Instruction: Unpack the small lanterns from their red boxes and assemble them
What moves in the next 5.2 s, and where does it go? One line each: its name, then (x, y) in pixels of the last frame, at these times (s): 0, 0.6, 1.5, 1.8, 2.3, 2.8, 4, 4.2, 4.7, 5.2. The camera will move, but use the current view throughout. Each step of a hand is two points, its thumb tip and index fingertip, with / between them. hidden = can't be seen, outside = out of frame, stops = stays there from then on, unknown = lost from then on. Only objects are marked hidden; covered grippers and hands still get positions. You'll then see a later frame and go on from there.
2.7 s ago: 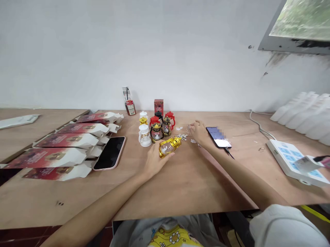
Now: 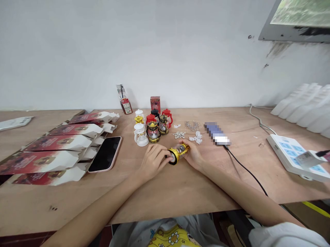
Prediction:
gold lantern: (178, 152) (177, 149) (177, 148) (176, 150) (176, 150) (176, 150) (203, 129) (201, 130) (185, 145) (183, 150)
left hand: (171, 157)/(169, 156) (167, 151)/(166, 152) (164, 152)/(164, 154) stops
right hand: (182, 140)/(181, 142) (184, 140)/(182, 142) (184, 141)/(184, 143) (184, 141)/(183, 144) (183, 141)/(183, 144) (184, 141)/(183, 144) (210, 131)/(211, 129) (205, 130)/(206, 129) (188, 138)/(188, 139) (186, 137)/(188, 142)

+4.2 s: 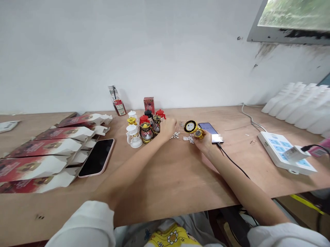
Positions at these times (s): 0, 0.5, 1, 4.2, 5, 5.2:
gold lantern: (195, 130) (178, 146) (176, 150) (178, 146) stops
left hand: (175, 125)/(176, 126) (171, 151)/(172, 145) (170, 156)/(168, 153) (169, 147)/(170, 147) stops
right hand: (199, 130)/(199, 129) (182, 138)/(181, 140) (179, 138)/(181, 142) (184, 137)/(185, 141) stops

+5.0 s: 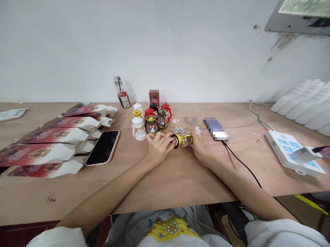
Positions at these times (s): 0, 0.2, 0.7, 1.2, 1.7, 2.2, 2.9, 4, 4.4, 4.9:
gold lantern: (183, 141) (182, 141) (183, 141) (183, 140) (183, 140) (188, 133) (190, 129) (200, 125) (202, 124) (180, 122)
left hand: (174, 140)/(174, 140) (174, 140)/(174, 140) (175, 140)/(173, 139) (174, 139)/(174, 139) (175, 140)/(175, 139) (178, 132)/(179, 131) (176, 132)/(178, 131) (186, 130)/(183, 127) (185, 127)/(185, 125) (188, 145)/(183, 133)
right hand: (190, 133)/(191, 135) (190, 133)/(191, 135) (189, 133)/(190, 135) (190, 132)/(191, 136) (190, 133)/(191, 136) (196, 126)/(194, 128) (193, 125)/(198, 124) (206, 124)/(206, 124) (208, 123)/(207, 123) (185, 114)/(187, 113)

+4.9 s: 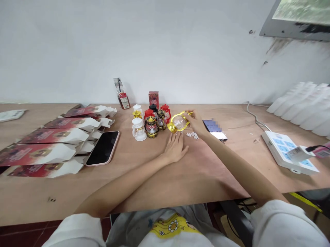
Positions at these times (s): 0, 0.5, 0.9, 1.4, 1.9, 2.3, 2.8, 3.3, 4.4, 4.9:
gold lantern: (179, 123) (164, 129) stops
red lantern box: (154, 99) (154, 99) (154, 99) (154, 99) (154, 99) (152, 101) (164, 132) (160, 142) (153, 132) (136, 124)
black lantern: hidden hidden hidden hidden hidden hidden hidden hidden (181, 129) (187, 136)
left hand: (187, 145)/(182, 134) (181, 149)/(181, 143) (185, 149)/(184, 139) (177, 157)/(176, 153) (175, 153)/(175, 147) (175, 153)/(175, 148) (155, 147)/(158, 138) (152, 145)/(155, 136) (147, 143)/(138, 126) (134, 144)/(108, 127)
right hand: (184, 115)/(186, 114) (161, 121)/(163, 117) (171, 114)/(167, 115) (179, 126)/(173, 124) (155, 100)/(153, 91) (150, 102)/(152, 91) (180, 130)/(179, 118) (183, 136)/(180, 126) (190, 127)/(187, 129) (196, 122)/(195, 125)

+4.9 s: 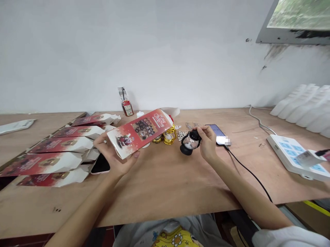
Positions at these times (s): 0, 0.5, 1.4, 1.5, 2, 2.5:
red lantern box: (141, 132) (146, 150) (151, 152) (150, 152) (144, 147) (89, 141)
left hand: (139, 151)/(115, 135) (154, 161)/(145, 146) (160, 156)/(158, 147) (159, 156)/(159, 147) (158, 155)/(164, 151) (110, 140)/(117, 135)
right hand: (199, 128)/(198, 130) (189, 147)/(188, 142) (169, 163)/(170, 157) (170, 162)/(168, 159) (174, 154)/(171, 159) (176, 165)/(170, 156)

